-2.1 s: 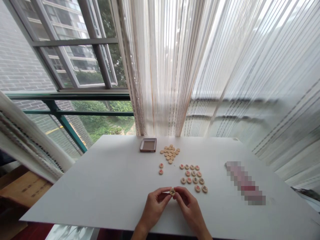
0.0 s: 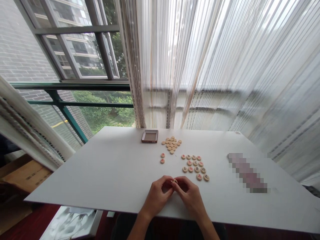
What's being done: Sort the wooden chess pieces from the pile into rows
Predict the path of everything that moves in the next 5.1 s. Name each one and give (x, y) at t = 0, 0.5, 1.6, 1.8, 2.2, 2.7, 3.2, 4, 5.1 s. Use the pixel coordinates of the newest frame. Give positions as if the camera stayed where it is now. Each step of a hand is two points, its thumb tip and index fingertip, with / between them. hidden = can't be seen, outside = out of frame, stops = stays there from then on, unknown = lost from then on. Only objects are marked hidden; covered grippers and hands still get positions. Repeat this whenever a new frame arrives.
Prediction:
left hand: (175, 186)/(176, 181) (175, 186)/(175, 179) (174, 182)/(173, 185) (170, 179)/(173, 177) (172, 181)/(173, 178) (176, 189)/(177, 182) (174, 184)/(174, 178) stops
right hand: (174, 183)/(173, 181) (178, 180)/(175, 178) (173, 189)/(172, 183) (174, 186)/(174, 180) (175, 185)/(173, 177) (175, 183)/(174, 183) (177, 182)/(175, 179) (173, 190)/(171, 185) (177, 184)/(175, 179)

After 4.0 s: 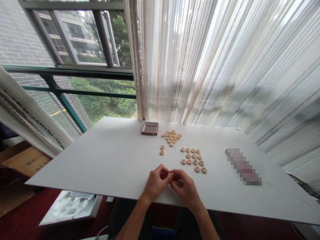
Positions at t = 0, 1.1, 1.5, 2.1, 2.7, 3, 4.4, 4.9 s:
left hand: (174, 175)/(170, 175) (174, 176)/(175, 170) (176, 179)/(176, 174) (175, 175)/(175, 169) (173, 173)/(172, 173) (172, 172)/(173, 169) (173, 174)/(174, 168) (173, 174)/(174, 172)
right hand: (172, 180)/(170, 174) (176, 174)/(174, 170) (176, 174)/(175, 174) (176, 174)/(174, 169) (172, 178)/(171, 172) (173, 176)/(172, 169) (175, 175)/(173, 169) (173, 178)/(171, 172)

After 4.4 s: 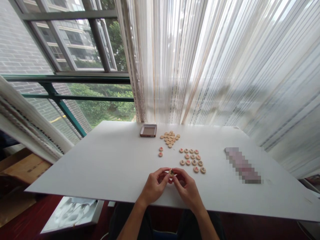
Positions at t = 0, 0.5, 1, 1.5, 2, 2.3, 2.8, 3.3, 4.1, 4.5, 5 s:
round wooden chess piece with dark character: (171, 174) (171, 174) (171, 174) (164, 162) (157, 149) (156, 149) hidden hidden (156, 148) stops
round wooden chess piece with dark character: hidden hidden hidden hidden hidden hidden hidden (162, 137) (172, 120) (177, 117) (178, 153)
left hand: (171, 176)/(172, 170) (171, 176)/(173, 174) (169, 174)/(172, 168) (165, 161)/(165, 160) (156, 146)/(155, 148) (155, 146)/(155, 146) (165, 144)/(167, 142) (162, 146)/(166, 144) (172, 121)/(176, 119) (176, 120)/(178, 116) (178, 126)/(179, 125)
right hand: (173, 177)/(172, 171) (171, 180)/(170, 174) (172, 177)/(171, 171) (173, 176)/(171, 170) (174, 176)/(171, 175) (174, 176)/(171, 175) (176, 174)/(173, 170) (176, 174)/(173, 171) (176, 125)/(174, 121) (178, 121)/(177, 116) (181, 127)/(180, 132)

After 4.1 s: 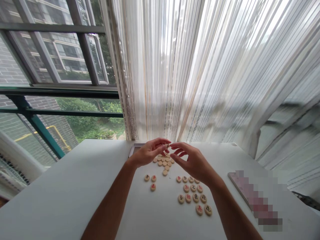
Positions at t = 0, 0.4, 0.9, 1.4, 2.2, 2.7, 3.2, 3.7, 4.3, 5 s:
round wooden chess piece with dark character: (167, 145) (173, 144) (176, 194) hidden hidden (185, 239) (173, 223) (173, 227) stops
left hand: (167, 147)/(172, 143) (172, 148)/(174, 141) (175, 152)/(175, 149) outside outside/(168, 223) outside/(172, 230) (172, 230)/(176, 223) (173, 234)/(173, 223) (174, 235)/(174, 223) (175, 236)/(175, 223)
right hand: (172, 154)/(170, 148) (175, 149)/(174, 141) (179, 152)/(177, 159) outside/(174, 233) outside/(171, 221) (185, 239)/(183, 229) (178, 221)/(173, 221) (177, 230)/(171, 221) (177, 229)/(172, 225) (177, 232)/(170, 218)

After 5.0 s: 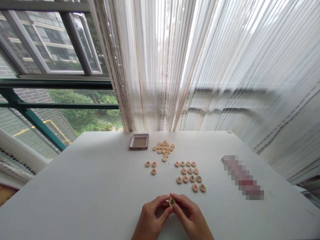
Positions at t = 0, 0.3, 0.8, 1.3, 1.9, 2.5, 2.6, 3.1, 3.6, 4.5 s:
left hand: (173, 208)/(174, 199) (172, 212)/(175, 204) (172, 208)/(173, 199) (171, 205)/(172, 201) (167, 201)/(171, 196) (170, 209)/(172, 201) (170, 210)/(172, 202) (170, 209)/(171, 201) (169, 204)/(171, 195) (175, 208)/(168, 203)
right hand: (175, 205)/(169, 195) (172, 206)/(168, 200) (175, 206)/(171, 194) (173, 208)/(170, 202) (171, 209)/(169, 201) (173, 207)/(169, 197) (172, 207)/(169, 199) (173, 203)/(169, 198) (173, 204)/(169, 196) (170, 212)/(169, 203)

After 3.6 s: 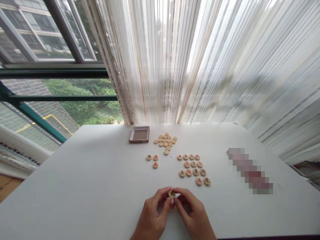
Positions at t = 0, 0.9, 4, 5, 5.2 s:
round wooden chess piece with dark character: (172, 194) (171, 198) (154, 178) stops
left hand: (172, 199)/(174, 190) (178, 203)/(171, 198) (153, 178)/(155, 177) (150, 177)/(153, 174) (151, 177)/(153, 174)
right hand: (176, 199)/(172, 191) (173, 208)/(172, 198) (173, 203)/(171, 199) unknown

